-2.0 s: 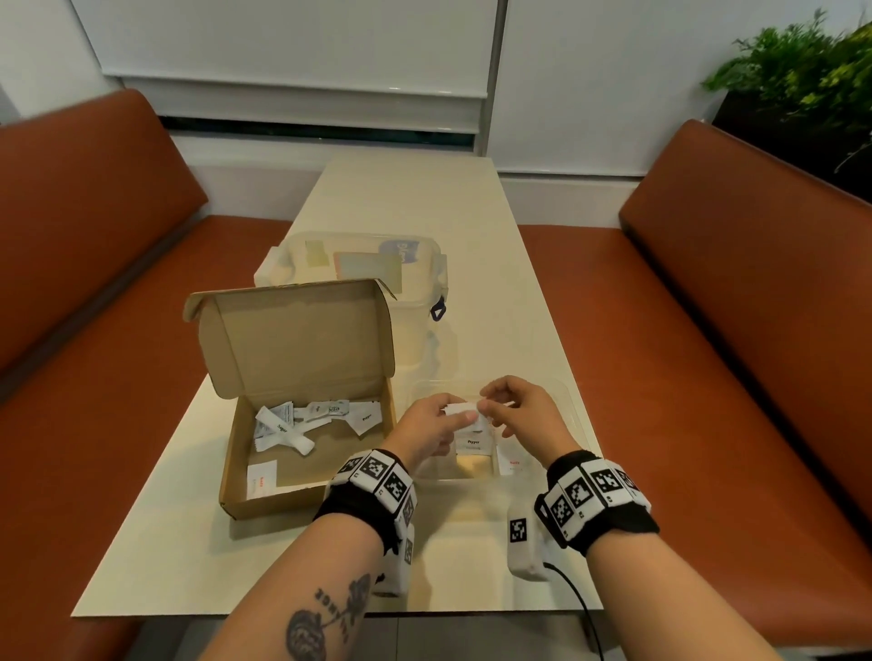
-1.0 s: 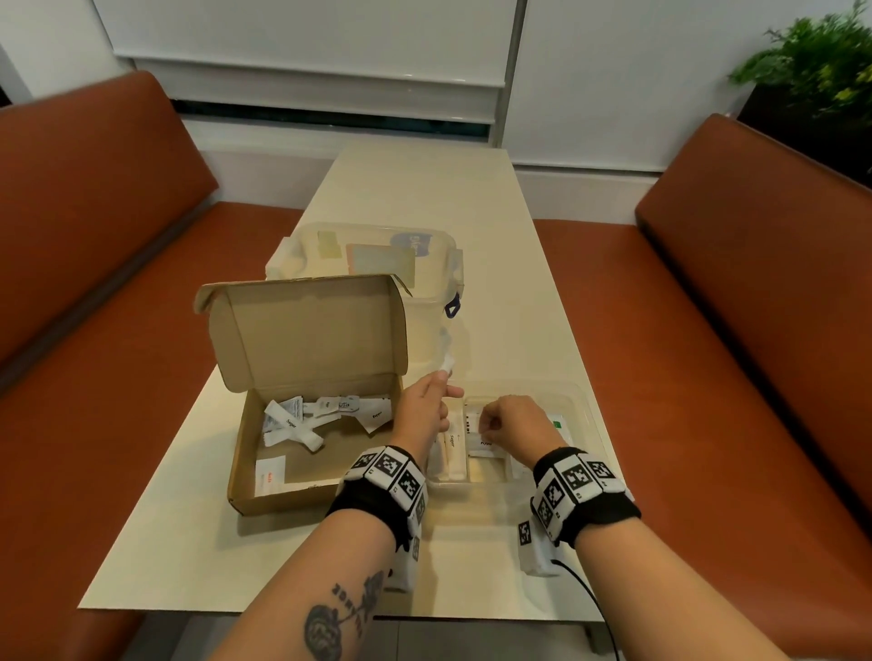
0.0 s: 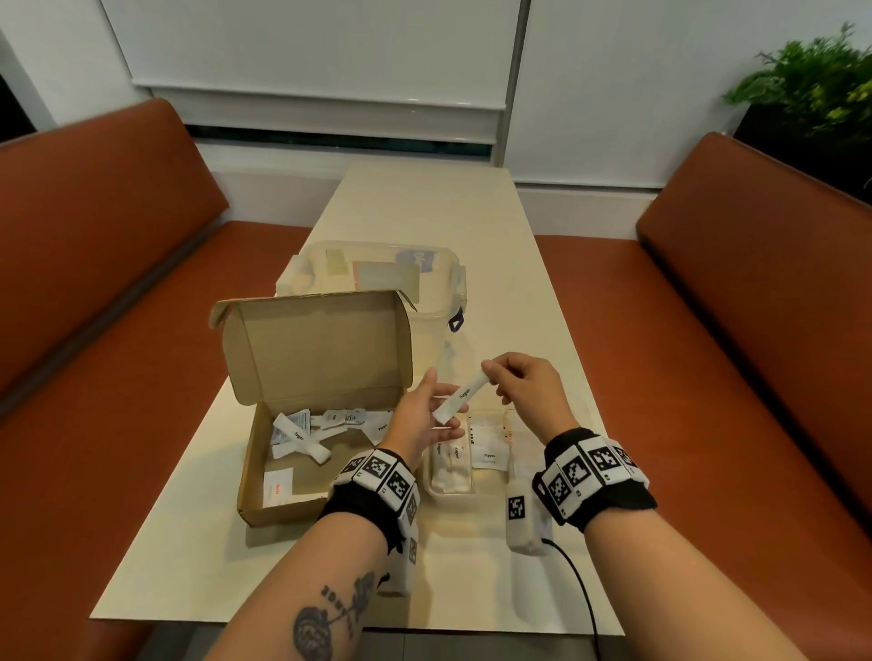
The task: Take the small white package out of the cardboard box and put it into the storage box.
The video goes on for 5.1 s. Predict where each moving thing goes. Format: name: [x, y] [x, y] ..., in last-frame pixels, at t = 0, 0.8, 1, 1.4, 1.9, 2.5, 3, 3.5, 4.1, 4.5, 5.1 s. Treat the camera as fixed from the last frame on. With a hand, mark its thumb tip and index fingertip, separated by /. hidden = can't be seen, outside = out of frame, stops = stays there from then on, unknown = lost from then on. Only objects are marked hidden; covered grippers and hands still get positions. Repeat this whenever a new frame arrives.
white stick packet: [461, 397] [462, 423] [458, 448] [459, 450] hidden hidden hidden hidden hidden hidden hidden
bunch of white stick and square packets: [322, 431] [322, 431] [322, 431] [322, 431] [322, 431] [322, 431] [322, 431] [322, 431] [297, 430] [284, 434] [307, 420]
left hand: [435, 369]/[463, 391] [425, 402]/[426, 388] [427, 416]/[424, 395] [428, 417]/[425, 395] [349, 394]/[350, 395] [261, 444]/[260, 427] stops
right hand: [487, 360]/[485, 376] [465, 438]/[480, 446] [463, 457]/[470, 453] [456, 442]/[452, 425] [385, 415]/[387, 415] [364, 472]/[375, 456] [338, 489]/[341, 476] [305, 477]/[304, 479] [293, 475]/[326, 413] [297, 476]/[299, 458] [311, 448]/[316, 441]

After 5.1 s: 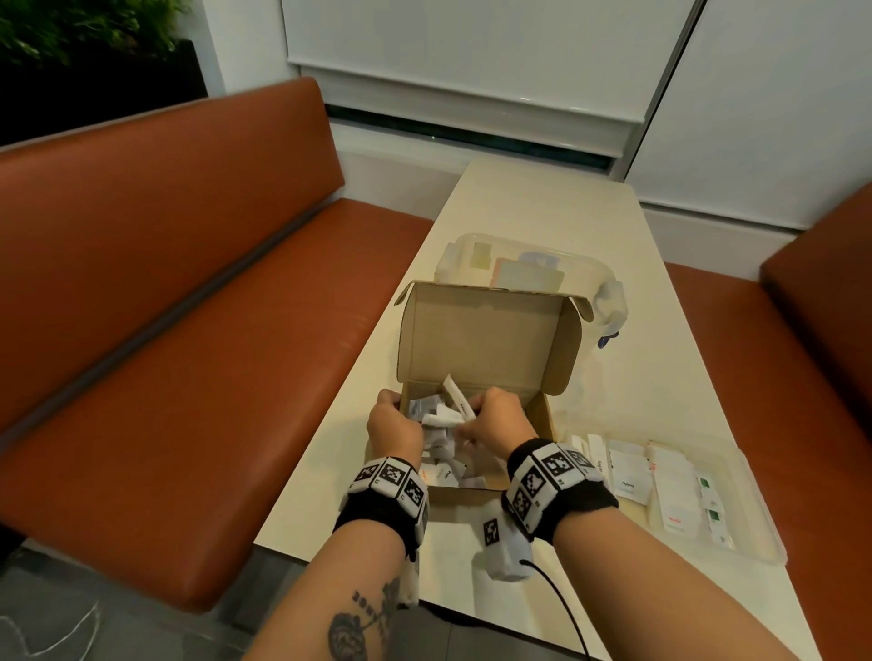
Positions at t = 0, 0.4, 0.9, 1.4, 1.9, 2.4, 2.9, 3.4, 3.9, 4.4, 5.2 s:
bunch of white stick and square packets: [452, 406] [486, 385] [504, 378] [478, 395] [537, 410] [539, 412] [582, 423] [631, 425] [602, 423] [599, 428] [609, 427]
small white square packet: hidden hidden hidden hidden hidden hidden [628, 405] [641, 407] [641, 487] [632, 480] [634, 488]
left hand: [402, 420]/[407, 405] [411, 373]/[401, 374] [521, 373]/[514, 378] [467, 372]/[483, 381] [542, 392]/[548, 403] [541, 399]/[549, 394] [570, 407]/[588, 404] [628, 413]/[628, 416] [597, 417]/[601, 414] [594, 420]/[598, 414] [614, 433]/[615, 434]
right hand: [453, 435]/[458, 429] [480, 410]/[487, 403] [497, 405]/[491, 392] [537, 407]/[524, 394] [553, 392]/[537, 375] [595, 396]/[584, 386] [628, 406]/[635, 419] [648, 413]/[653, 408] [656, 475]/[646, 474] [639, 480]/[639, 481] [638, 445]/[650, 444]

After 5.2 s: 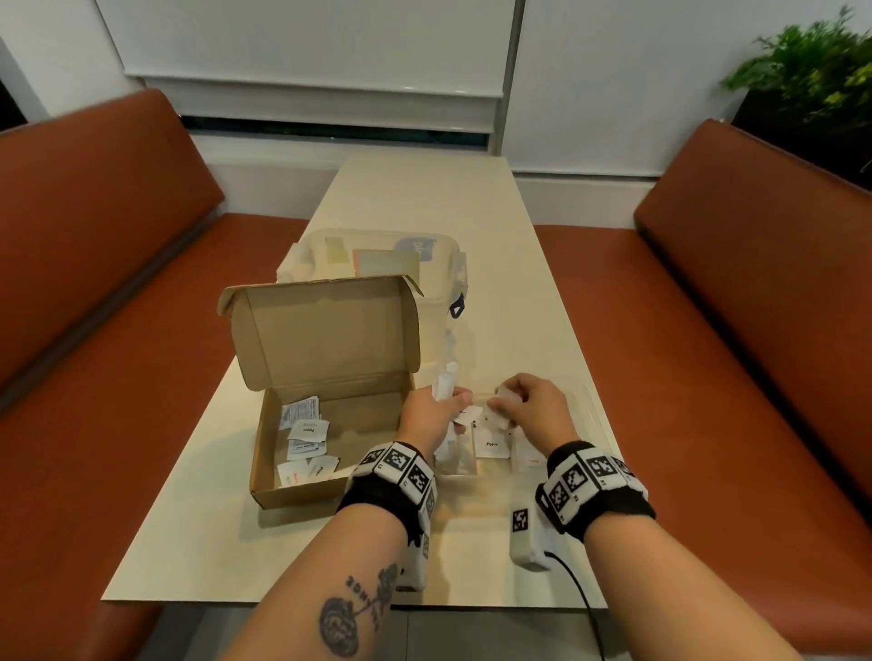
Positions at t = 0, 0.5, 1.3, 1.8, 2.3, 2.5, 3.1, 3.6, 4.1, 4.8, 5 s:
bunch of white stick and square packets: [446, 391] [446, 388] [445, 386] [445, 387] [445, 387] [443, 384] [444, 388] [444, 388] [444, 388] [416, 369] [422, 367]
small white square packet: [501, 405] [489, 390] [487, 429] [487, 432] [491, 448] [491, 448] hidden hidden hidden hidden hidden
small white square packet: hidden hidden hidden hidden [468, 403] [488, 422] [485, 430] stops
white stick packet: hidden hidden hidden hidden hidden hidden hidden hidden [460, 391] [474, 363] [463, 376]
left hand: [467, 395]/[468, 396] [472, 397]/[470, 397] [461, 386]/[462, 381] [462, 389]/[462, 384] [462, 374]/[462, 390] [460, 376]/[463, 383] [461, 376]/[464, 385] [462, 376]/[466, 385] [452, 363]/[468, 371] [453, 366]/[451, 367] [458, 368]/[455, 371]
right hand: [490, 401]/[500, 398] [500, 385]/[496, 389] [492, 442]/[500, 441] [490, 445]/[502, 442] [473, 401]/[480, 405] [492, 426]/[499, 426] [491, 453]/[502, 439] [489, 441]/[498, 436] [463, 403]/[463, 399] [505, 354]/[502, 368] [473, 375]/[472, 379]

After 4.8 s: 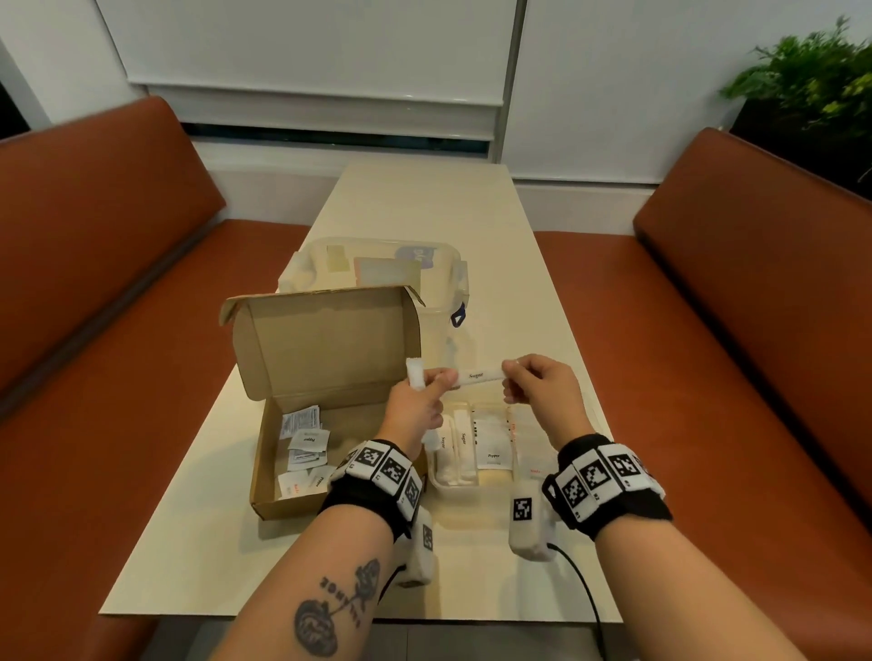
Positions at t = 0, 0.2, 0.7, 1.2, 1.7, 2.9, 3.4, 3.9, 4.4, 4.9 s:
white stick packet: [477, 376] [466, 389] [452, 441] [443, 446] [456, 449] [456, 449] [456, 449] hidden hidden hidden
white stick packet: hidden hidden hidden hidden [423, 409] [455, 379] [472, 390] [468, 447] stops
left hand: [455, 376]/[453, 377] [460, 378]/[456, 381] [426, 374]/[434, 384] [429, 374]/[438, 388] [418, 356]/[440, 364] [443, 371]/[445, 379] [464, 383]/[464, 373] [428, 375]/[436, 385] [418, 365]/[442, 385] [416, 352]/[444, 367]
right hand: [506, 365]/[503, 379] [475, 386]/[474, 389] [459, 431]/[455, 431] [440, 452]/[441, 429] [442, 395]/[435, 399] [472, 389]/[475, 378] [478, 360]/[476, 362] [460, 426]/[464, 421] [458, 435]/[454, 431] [461, 390]/[459, 380]

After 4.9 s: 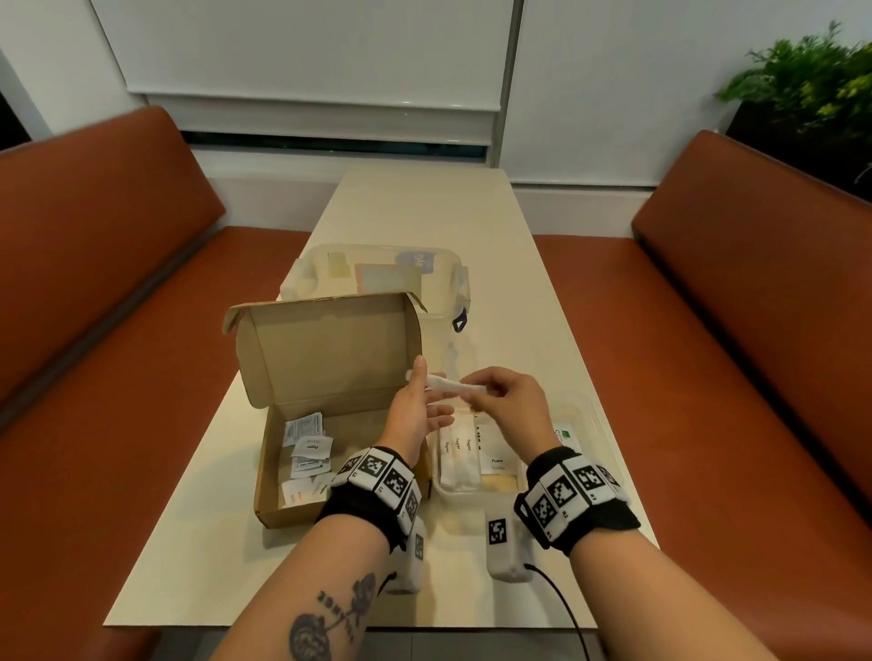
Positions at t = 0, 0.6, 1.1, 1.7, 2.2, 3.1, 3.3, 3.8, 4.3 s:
white stick packet: [447, 384] [460, 413] [472, 440] [469, 441] [467, 442] [467, 442] [467, 442] [467, 442] hidden
bunch of small white square packets: [309, 458] [309, 458] [309, 458] [309, 458] [309, 458] [294, 453] [298, 453] [306, 454] [305, 401]
left hand: [419, 358]/[447, 373] [449, 385]/[443, 378] [427, 416]/[433, 387] [339, 420]/[342, 414] [264, 433]/[260, 429] [266, 438]/[269, 432] [270, 436]/[270, 433] [273, 434]/[264, 433] [309, 393]/[309, 385]
right hand: [464, 395]/[461, 386] [463, 417]/[481, 412] [472, 443]/[471, 431] [358, 442]/[365, 433] [311, 484]/[318, 467] [291, 503]/[299, 417] [291, 506]/[278, 447] [305, 483]/[299, 455] [307, 397]/[304, 385]

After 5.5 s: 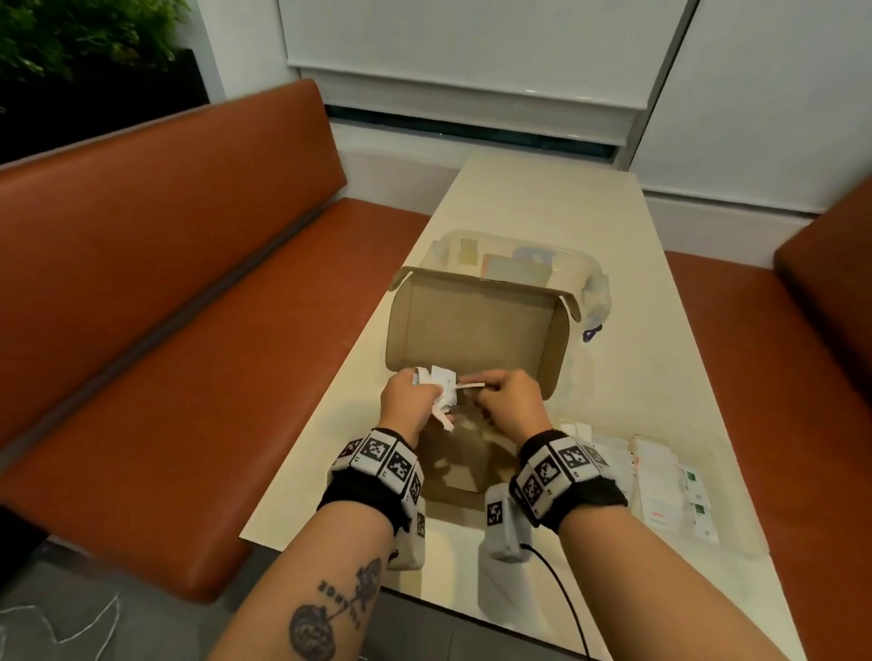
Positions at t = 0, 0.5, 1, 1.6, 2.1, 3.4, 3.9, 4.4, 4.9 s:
bunch of small white square packets: [437, 391] [580, 444] [611, 431] [631, 432] [625, 430] [616, 434] [606, 432] [593, 415] [594, 417]
white Stevia packet with green logo: [470, 386] [636, 429] [682, 423] [683, 434] [696, 474] hidden hidden hidden [699, 474]
small white square packet: hidden hidden hidden hidden hidden [641, 428] [644, 417] [616, 473] [612, 475]
left hand: [435, 392]/[438, 382] [585, 444]/[586, 433] [611, 428]/[618, 401] [643, 418]/[646, 412] [629, 412]/[640, 406] [625, 423]/[623, 402] [611, 418]/[611, 403] [593, 402]/[594, 387] [594, 406]/[599, 393]
right hand: [476, 393]/[457, 387] [638, 436]/[619, 399] [667, 433]/[670, 401] [680, 429]/[678, 424] [712, 463]/[697, 456] [638, 419]/[650, 415] [658, 416]/[677, 416] [620, 475]/[625, 474] [613, 491]/[630, 480]

